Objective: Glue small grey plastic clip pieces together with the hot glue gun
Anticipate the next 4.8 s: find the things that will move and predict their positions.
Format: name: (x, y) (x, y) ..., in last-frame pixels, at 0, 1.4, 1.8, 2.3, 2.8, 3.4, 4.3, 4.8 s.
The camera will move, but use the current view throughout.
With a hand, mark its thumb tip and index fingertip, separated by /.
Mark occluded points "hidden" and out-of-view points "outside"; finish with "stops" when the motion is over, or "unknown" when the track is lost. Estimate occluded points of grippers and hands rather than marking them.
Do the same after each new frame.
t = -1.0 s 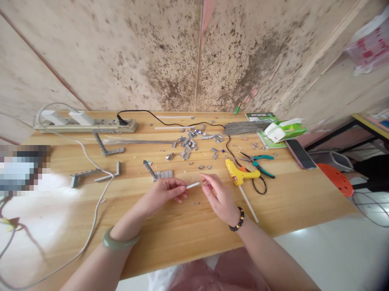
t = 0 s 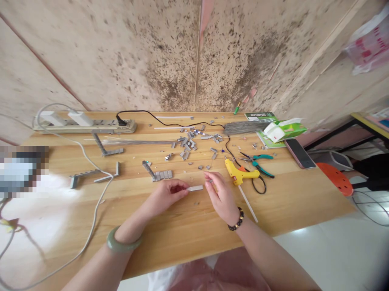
right hand: (208, 183)/(203, 173) (203, 193)/(195, 180) (202, 194)/(195, 182) (201, 194)/(194, 183) (201, 194)/(194, 184) (203, 189)/(196, 181) (201, 192)/(193, 182) (201, 192)/(194, 182)

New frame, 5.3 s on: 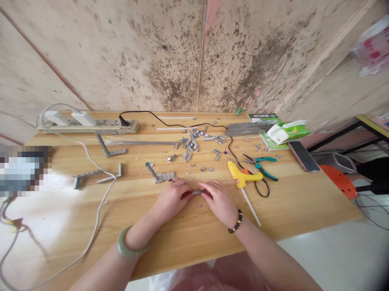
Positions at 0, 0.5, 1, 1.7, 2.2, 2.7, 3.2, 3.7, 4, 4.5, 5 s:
long grey plastic clip strip: (198, 192) (198, 191) (199, 196) (198, 197) (193, 186) (186, 175) stops
left hand: (192, 192)/(193, 196) (192, 193)/(193, 193) (195, 201)/(193, 198) (194, 199)/(194, 197) (189, 189)/(191, 188) (182, 180)/(183, 177) (183, 180)/(184, 178) stops
right hand: (204, 193)/(196, 186) (203, 193)/(197, 184) (203, 198)/(195, 186) (201, 198)/(194, 187) (206, 190)/(201, 179) (198, 198)/(195, 195) (196, 196)/(196, 196) (199, 197)/(199, 199) (200, 194)/(199, 195) stops

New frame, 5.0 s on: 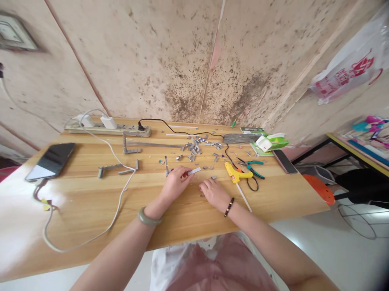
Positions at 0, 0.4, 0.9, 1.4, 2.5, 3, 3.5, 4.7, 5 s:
right hand: (203, 190)/(201, 190) (203, 183)/(202, 184) (203, 178)/(200, 177) (200, 177)/(200, 176) (203, 175)/(202, 175) (201, 176)/(201, 177) (200, 176)/(201, 177) (197, 176)/(194, 173) (199, 174)/(194, 173)

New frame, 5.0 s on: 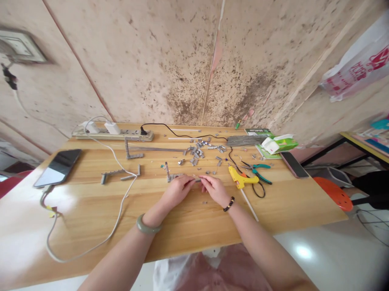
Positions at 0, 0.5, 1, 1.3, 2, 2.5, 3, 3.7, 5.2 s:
right hand: (201, 179)/(197, 178) (201, 179)/(198, 183) (201, 180)/(198, 181) (200, 182)/(197, 180) (200, 184)/(196, 180) (199, 185)/(196, 181) (198, 186)/(196, 183) (209, 180)/(203, 176) (204, 202)/(201, 204)

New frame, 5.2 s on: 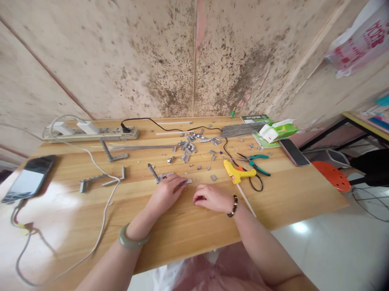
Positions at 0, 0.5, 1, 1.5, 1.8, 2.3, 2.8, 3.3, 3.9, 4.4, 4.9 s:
small grey plastic clip piece: (195, 202) (194, 190) (194, 185) (193, 185) (193, 184) (194, 179) (192, 181) stops
right hand: (197, 202)/(194, 204) (196, 190)/(193, 192) (194, 188)/(191, 188) (194, 187)/(192, 186) (194, 185)/(192, 185) (195, 182)/(193, 181) (192, 184)/(190, 181) (191, 185)/(190, 180) (190, 186)/(188, 182) (191, 183)/(186, 182) (192, 185)/(184, 181)

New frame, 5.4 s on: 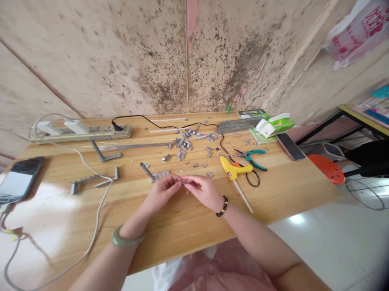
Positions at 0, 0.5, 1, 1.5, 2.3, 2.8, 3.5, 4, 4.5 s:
left hand: (183, 182)/(183, 185) (183, 185)/(185, 181) (183, 185)/(185, 184) (185, 187)/(186, 183) (183, 185)/(185, 184) (183, 185)/(185, 182) (180, 180)/(181, 175) stops
right hand: (185, 185)/(180, 180) (187, 183)/(183, 180) (185, 185)/(182, 179) (186, 183)/(183, 180) (185, 184)/(183, 178) (187, 183)/(181, 179) (191, 182)/(185, 179) (190, 185)/(185, 182) (234, 173)/(225, 165)

